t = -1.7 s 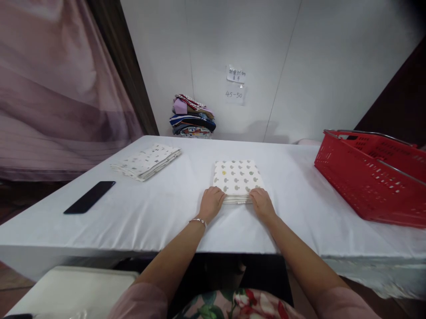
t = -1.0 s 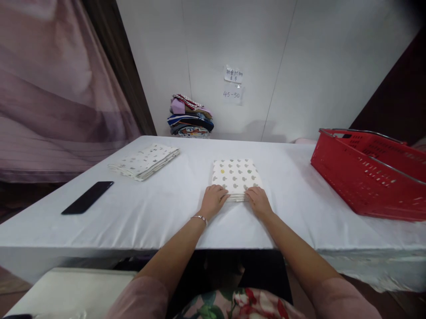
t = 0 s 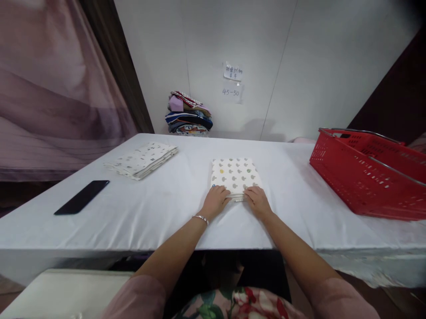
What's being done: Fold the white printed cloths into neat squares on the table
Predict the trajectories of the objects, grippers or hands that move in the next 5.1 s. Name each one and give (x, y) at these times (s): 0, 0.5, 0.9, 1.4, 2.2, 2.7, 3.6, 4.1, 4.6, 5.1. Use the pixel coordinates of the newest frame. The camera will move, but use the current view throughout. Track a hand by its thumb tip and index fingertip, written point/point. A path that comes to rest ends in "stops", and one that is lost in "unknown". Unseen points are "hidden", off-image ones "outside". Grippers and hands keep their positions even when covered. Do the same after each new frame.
left hand: (230, 198)/(230, 197) (230, 196)/(229, 196) (229, 196)/(229, 196) (229, 197)/(230, 197) (224, 194)/(224, 197) (215, 197)/(216, 195) (215, 197)/(216, 197) (215, 199)/(216, 196) (213, 191)/(213, 193) (239, 202)/(235, 203)
right hand: (246, 195)/(242, 193) (245, 196)/(241, 194) (247, 196)/(243, 192) (259, 195)/(255, 190) (241, 195)/(238, 187) (239, 196)/(235, 191) (231, 195)/(226, 195) (230, 197)/(225, 195) (246, 189)/(242, 185) unknown

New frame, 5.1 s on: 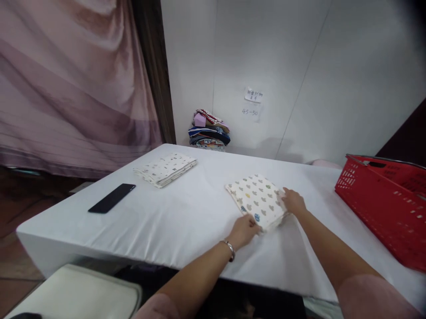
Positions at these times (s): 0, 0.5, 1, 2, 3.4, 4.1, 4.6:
left hand: (256, 225)/(252, 225) (227, 196)/(227, 189) (226, 188)/(231, 184) (245, 198)/(245, 192) (244, 198)/(246, 192) (232, 189)/(229, 186) (231, 189)/(233, 185)

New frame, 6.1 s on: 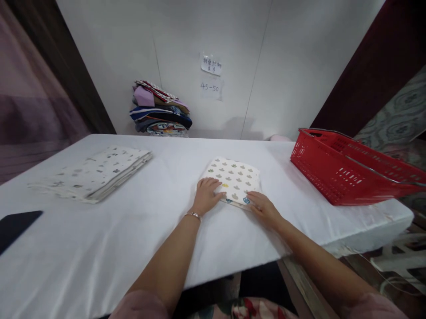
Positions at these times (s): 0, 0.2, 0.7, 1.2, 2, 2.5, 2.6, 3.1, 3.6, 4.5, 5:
white cloth with rows of gray motifs: (231, 181) (231, 181) (231, 182) (223, 183) (223, 184) (223, 182) (223, 182) (222, 182) (221, 183) (227, 188) (230, 193)
left hand: (223, 193)/(222, 185) (220, 197)/(224, 187) (206, 191)/(211, 182) (185, 187)/(190, 177) (233, 208)/(233, 202) (240, 205)/(239, 208) (241, 205)/(239, 206) (239, 199)/(237, 202) (240, 200)/(239, 204) (213, 190)/(213, 183) (203, 196)/(197, 199)
right hand: (249, 206)/(245, 197) (251, 207)/(245, 199) (251, 212)/(244, 201) (235, 216)/(225, 207) (257, 178)/(254, 175) (256, 180)/(254, 177) (260, 181)/(257, 177) (254, 188)/(251, 184) (252, 190)/(246, 186) (243, 203)/(238, 198) (251, 195)/(250, 199)

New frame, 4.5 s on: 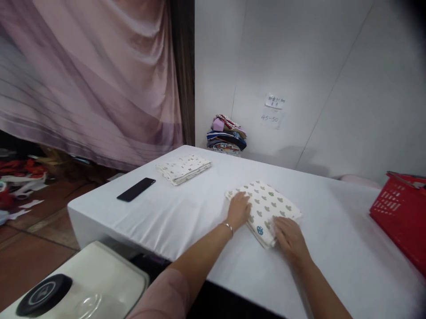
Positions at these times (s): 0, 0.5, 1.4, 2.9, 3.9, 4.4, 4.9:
left hand: (249, 205)/(251, 199) (240, 206)/(234, 208) (265, 197)/(262, 188) (242, 209)/(233, 201) (249, 228)/(255, 218) (245, 228)/(253, 217) (231, 204)/(227, 198)
right hand: (278, 231)/(273, 223) (290, 228)/(287, 233) unknown

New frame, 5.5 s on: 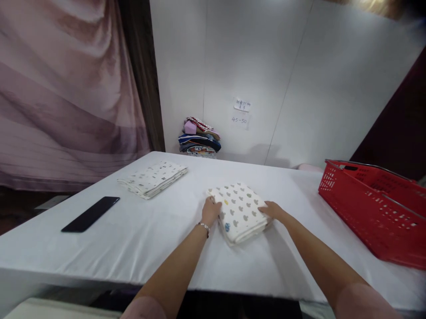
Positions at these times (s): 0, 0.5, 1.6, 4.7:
red plastic shopping basket: (380, 210) (380, 210) (380, 210) (411, 178)
left hand: (220, 203)/(212, 198) (221, 208)/(210, 206) (229, 202)/(221, 201) (254, 235)/(256, 232)
right hand: (258, 209)/(260, 207) (254, 205)/(255, 209) (247, 208)/(243, 193) (335, 187)/(328, 185)

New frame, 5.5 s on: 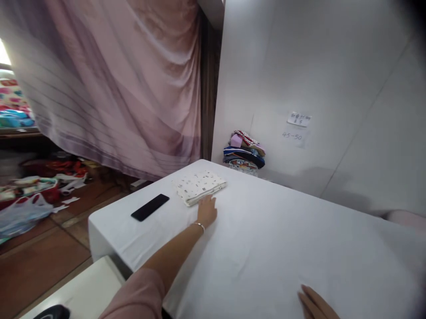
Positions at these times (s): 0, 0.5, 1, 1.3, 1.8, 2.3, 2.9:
white cloth with scattered small prints: (201, 187) (199, 184) (217, 204) (275, 268) (273, 272) (274, 276) (260, 263)
left hand: (213, 209)/(215, 199) (194, 196)/(196, 194) (225, 216)/(227, 213) outside/(277, 303) outside (264, 282)/(264, 289) unknown

